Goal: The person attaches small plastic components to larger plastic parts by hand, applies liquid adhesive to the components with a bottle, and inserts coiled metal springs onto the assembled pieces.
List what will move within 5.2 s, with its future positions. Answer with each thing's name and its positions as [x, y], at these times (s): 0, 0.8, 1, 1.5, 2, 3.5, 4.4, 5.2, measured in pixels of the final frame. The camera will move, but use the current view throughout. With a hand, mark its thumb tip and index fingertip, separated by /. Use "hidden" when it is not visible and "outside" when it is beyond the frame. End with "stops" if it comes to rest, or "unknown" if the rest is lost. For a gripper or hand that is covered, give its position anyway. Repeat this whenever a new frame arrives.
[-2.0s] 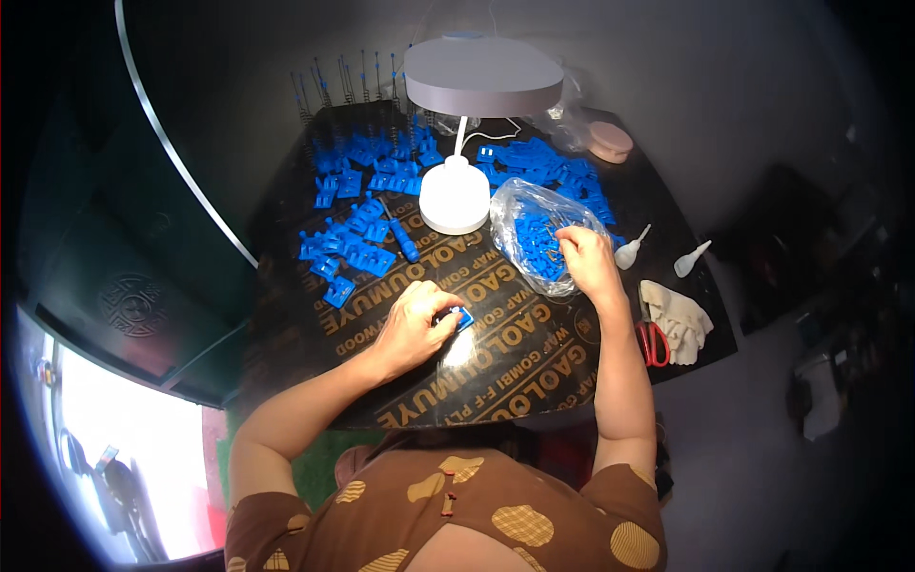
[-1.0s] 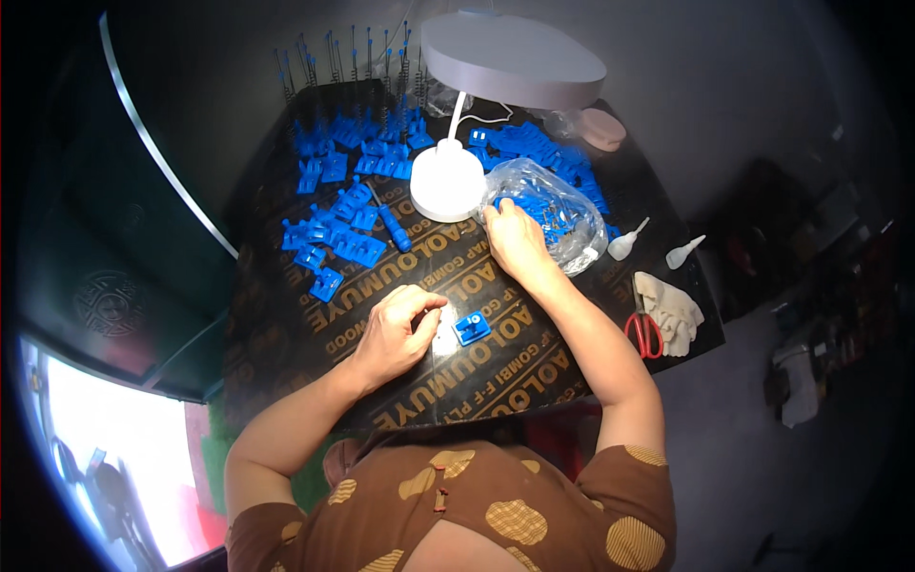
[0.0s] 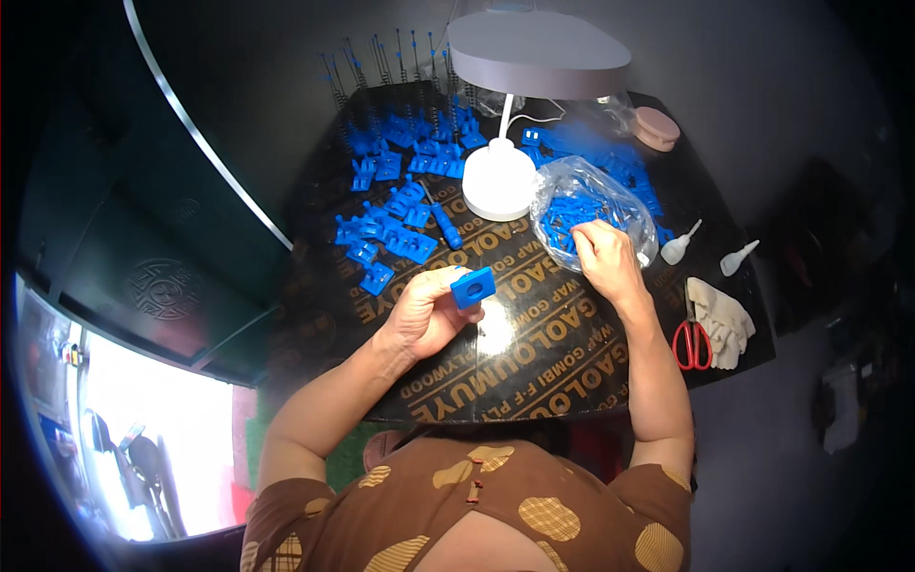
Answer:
blue plastic base plate: [473, 286] [460, 292] [457, 291] [458, 286] [458, 286] [458, 286] [448, 296] [447, 294]
left hand: [454, 270]/[468, 277] [456, 286]/[453, 283] [454, 292]/[453, 281] [472, 318]/[484, 312] [486, 335]/[496, 327] [462, 322]/[465, 323] [444, 292]/[435, 291] [443, 294]/[434, 293]
right hand: [579, 232]/[578, 232] [601, 234]/[597, 232] [590, 253]/[585, 249] [569, 250]/[581, 244] [571, 255]/[581, 251] [597, 251]/[599, 251] [619, 225]/[619, 224] [602, 248]/[599, 242]

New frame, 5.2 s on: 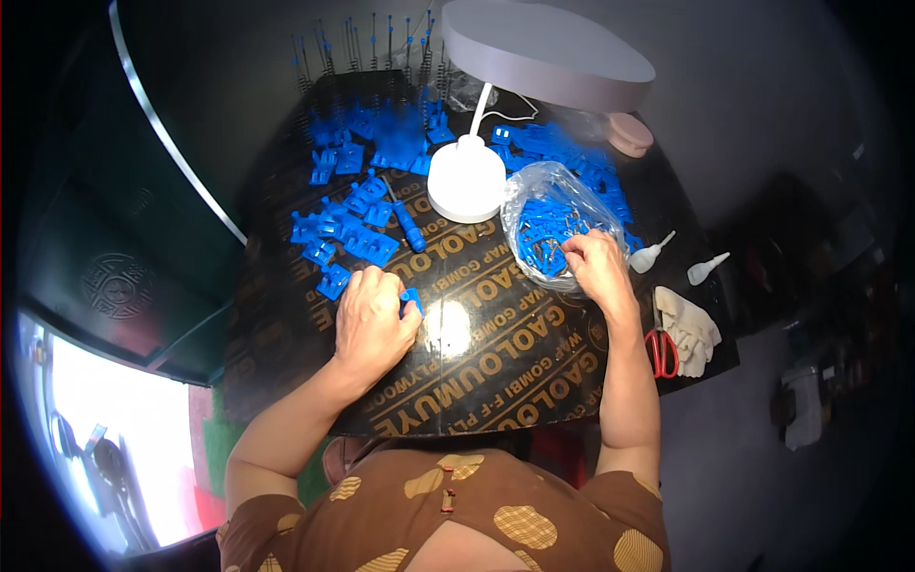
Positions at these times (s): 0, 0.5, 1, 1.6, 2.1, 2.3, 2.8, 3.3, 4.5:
blue plastic base plate: [409, 302] [409, 302] [410, 297] [412, 304] [423, 295] [415, 288] [406, 281] [397, 271] [408, 282]
left hand: [404, 301]/[395, 300] [406, 304]/[398, 295] [412, 303]/[403, 296] [409, 302]/[401, 294] [410, 278]/[417, 285] [399, 271]/[410, 276] [397, 274]/[403, 276] [388, 268]/[398, 266] [390, 270]/[402, 268]
right hand: [569, 254]/[567, 248] [581, 234]/[579, 229] [577, 234]/[578, 231] [561, 255]/[565, 242] stops

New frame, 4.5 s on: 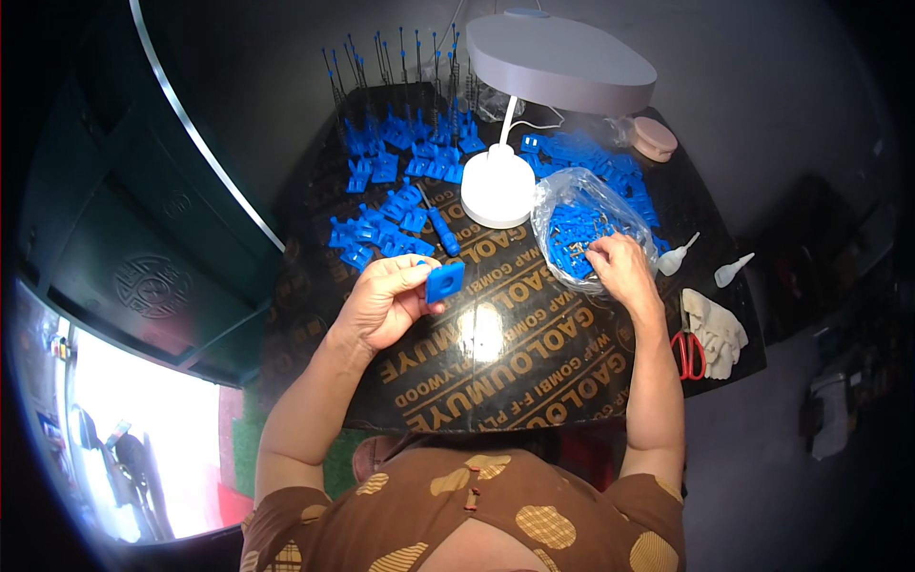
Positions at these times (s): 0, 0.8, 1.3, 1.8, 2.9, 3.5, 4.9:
blue plastic base plate: [445, 282] [440, 272] [430, 298] [436, 306] stops
left hand: [427, 270]/[439, 269] [415, 257]/[429, 260] [427, 294]/[425, 288] [430, 305]/[427, 298] [430, 272]/[425, 274] [422, 266]/[420, 269] [538, 225]/[537, 226]
right hand: [590, 255]/[595, 250] [591, 254]/[596, 252] [618, 225]/[615, 221] [596, 220]/[595, 206] [672, 228]/[679, 227] [704, 185]/[709, 193] [624, 224]/[625, 205]

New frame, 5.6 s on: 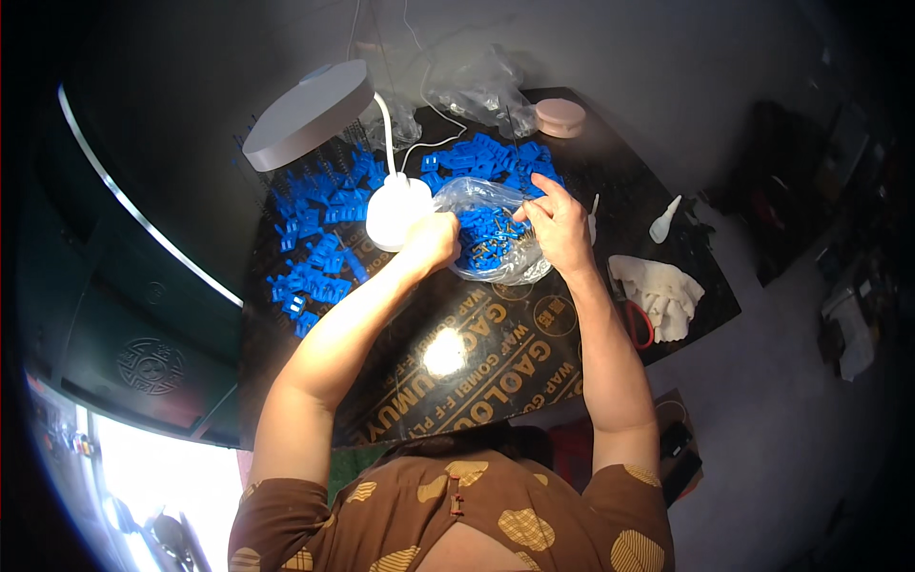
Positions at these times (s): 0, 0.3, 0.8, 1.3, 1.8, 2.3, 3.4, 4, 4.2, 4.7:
left hand: [451, 245]/[450, 239] [458, 244]/[452, 235] [412, 292]/[403, 282] [423, 271]/[413, 265] [459, 241]/[456, 240] [455, 249]/[452, 241] [398, 307]/[397, 296] [345, 292]/[341, 287] [323, 310]/[320, 306] [351, 326]/[348, 320]
right hand: [527, 204]/[532, 179] [526, 205]/[530, 179] [522, 206]/[520, 192] [521, 207]/[521, 192] [523, 205]/[523, 187] [521, 207]/[523, 188] [515, 207]/[504, 192] [510, 216]/[502, 202] [503, 228]/[498, 215] [492, 252]/[493, 242]

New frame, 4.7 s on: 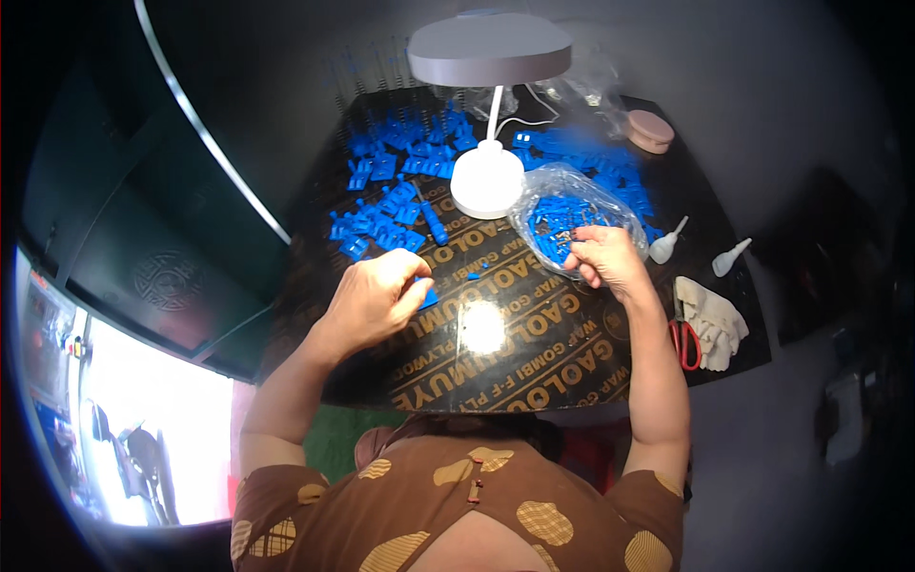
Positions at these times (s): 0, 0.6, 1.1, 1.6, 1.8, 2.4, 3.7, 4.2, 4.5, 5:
left hand: [426, 283]/[423, 276] [478, 322]/[476, 317] [476, 327]/[475, 323] [473, 324]/[472, 320] [475, 324]/[474, 320] [479, 333]/[478, 328] [477, 325]/[484, 317] [476, 333]/[488, 318] [477, 334]/[487, 323] [477, 336]/[487, 327]
right hand: [574, 243]/[572, 233] [569, 248]/[564, 250] [587, 222]/[579, 207] [570, 218]/[569, 215] [586, 197]/[582, 193] [607, 211]/[608, 219] [630, 230]/[625, 226] [700, 262]/[703, 251] [693, 258]/[695, 249] [661, 246]/[672, 242]

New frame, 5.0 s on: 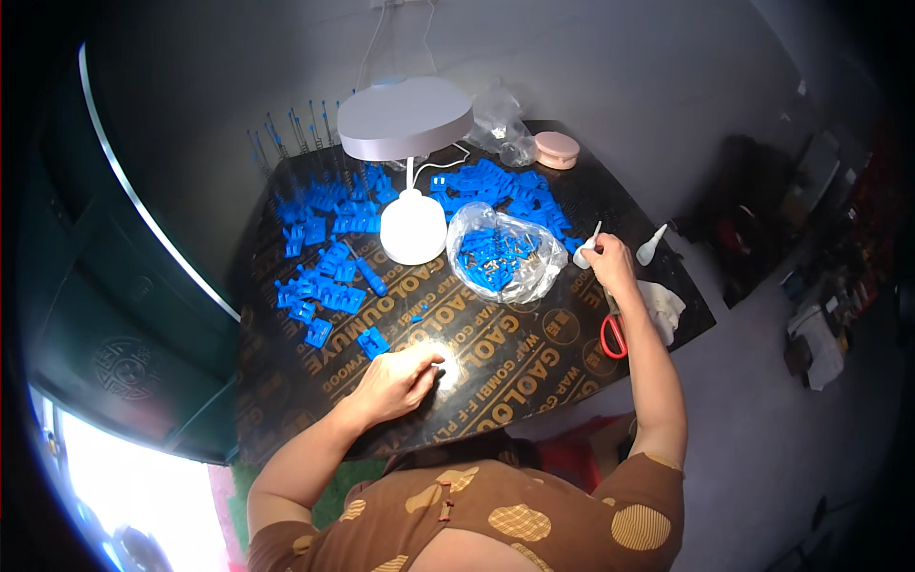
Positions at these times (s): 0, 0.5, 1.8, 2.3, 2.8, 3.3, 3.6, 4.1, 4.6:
white glue bottle: [586, 253] [511, 265] [407, 344] [410, 344] [412, 343] [434, 296] [459, 276] [517, 289] [550, 303]
left hand: [432, 371]/[439, 360] [429, 365]/[436, 356] [408, 345]/[410, 336] [418, 352]/[420, 342] [419, 355]/[423, 345] [346, 318]/[350, 299] [323, 305]/[332, 291] [378, 342]/[380, 335] [423, 304]/[420, 308]
right hand: [584, 252]/[594, 246] [526, 264]/[524, 261] [434, 367]/[422, 343] [432, 365]/[420, 346] [433, 364]/[420, 344] [464, 314]/[451, 294] [505, 281]/[494, 267] [557, 287]/[544, 275] [563, 301]/[546, 294]

